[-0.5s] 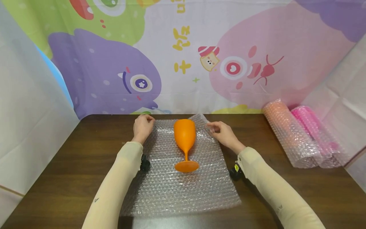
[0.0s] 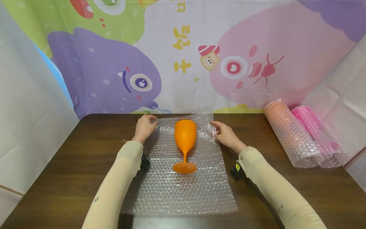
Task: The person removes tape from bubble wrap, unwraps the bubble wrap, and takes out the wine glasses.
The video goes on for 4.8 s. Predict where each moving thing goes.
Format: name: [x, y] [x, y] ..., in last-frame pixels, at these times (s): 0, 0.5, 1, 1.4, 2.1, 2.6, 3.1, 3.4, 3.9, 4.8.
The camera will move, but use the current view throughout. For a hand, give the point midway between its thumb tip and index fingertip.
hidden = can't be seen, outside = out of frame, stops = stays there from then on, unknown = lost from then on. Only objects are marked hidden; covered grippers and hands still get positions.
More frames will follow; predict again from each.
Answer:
orange plastic wine glass: [186, 140] [186, 140] [186, 140] [186, 140] [186, 140] [186, 141] [188, 141] [188, 141] [188, 140] [167, 122]
left hand: [157, 120] [158, 122] [159, 124] [160, 124] [160, 115] [177, 127] [182, 134] [184, 135] [183, 133] [162, 115]
right hand: [210, 127] [211, 130] [210, 131] [209, 131] [210, 132] [214, 138] [214, 143] stops

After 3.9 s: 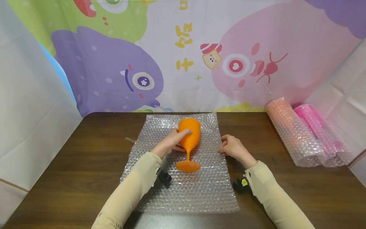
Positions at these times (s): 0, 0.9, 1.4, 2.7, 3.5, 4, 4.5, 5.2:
orange plastic wine glass: [189, 139] [169, 120] [154, 114] [110, 107] [95, 111] stops
left hand: [185, 131] [164, 113] [149, 107] [111, 105] [98, 110] [96, 112] [93, 112] [86, 102]
right hand: [216, 143] [216, 143] [216, 142] [216, 142] [216, 141] [216, 142] [216, 142] [222, 136]

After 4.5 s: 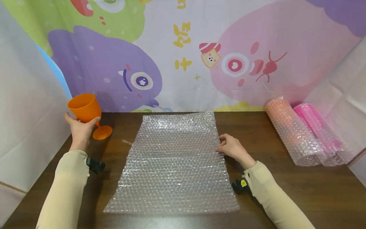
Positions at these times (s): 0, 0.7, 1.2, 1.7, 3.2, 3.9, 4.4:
orange plastic wine glass: [286, 119] [286, 119] [286, 119] [286, 119] [286, 119] [280, 121] [276, 121]
clear bubble wrap sheet: [293, 131] [293, 131] [293, 131] [293, 131] [293, 131] [285, 133] [281, 133]
left hand: [87, 113] [79, 103] [85, 93] [106, 89] [167, 112] [183, 118] [189, 122]
right hand: [214, 141] [220, 135] [234, 127] [244, 121] [294, 120] [280, 123] [277, 122]

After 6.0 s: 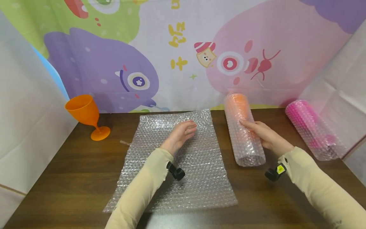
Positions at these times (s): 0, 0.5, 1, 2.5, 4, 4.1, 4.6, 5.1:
orange plastic wine glass: [241, 116] [222, 121] [206, 130] [193, 134] stops
clear bubble wrap sheet: [244, 130] [224, 136] [208, 146] [194, 151] stops
left hand: [193, 123] [196, 123] [192, 122] [185, 120] [183, 122] [182, 122] [181, 122] [178, 117]
right hand: [236, 125] [217, 131] [201, 138] [192, 141] [192, 121] stops

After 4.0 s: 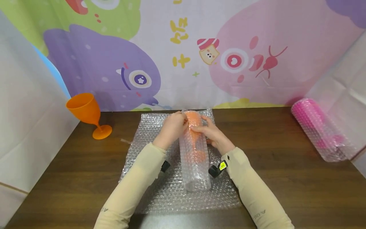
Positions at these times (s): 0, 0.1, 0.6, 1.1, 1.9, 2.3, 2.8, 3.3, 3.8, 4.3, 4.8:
left hand: [185, 121] [184, 121] [183, 121] [181, 116] [183, 110] [183, 110] [184, 111] [184, 111] [181, 111] [178, 111] [175, 112]

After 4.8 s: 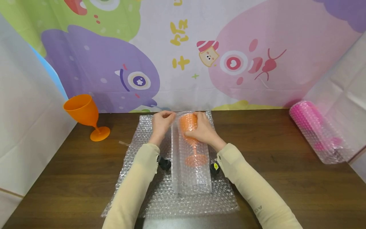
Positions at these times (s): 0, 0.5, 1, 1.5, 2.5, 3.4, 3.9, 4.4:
clear bubble wrap sheet: [191, 153] [189, 153] [186, 153] [184, 153] [183, 153] stops
left hand: [174, 114] [170, 114] [166, 115] [163, 117] [158, 123] [153, 125] stops

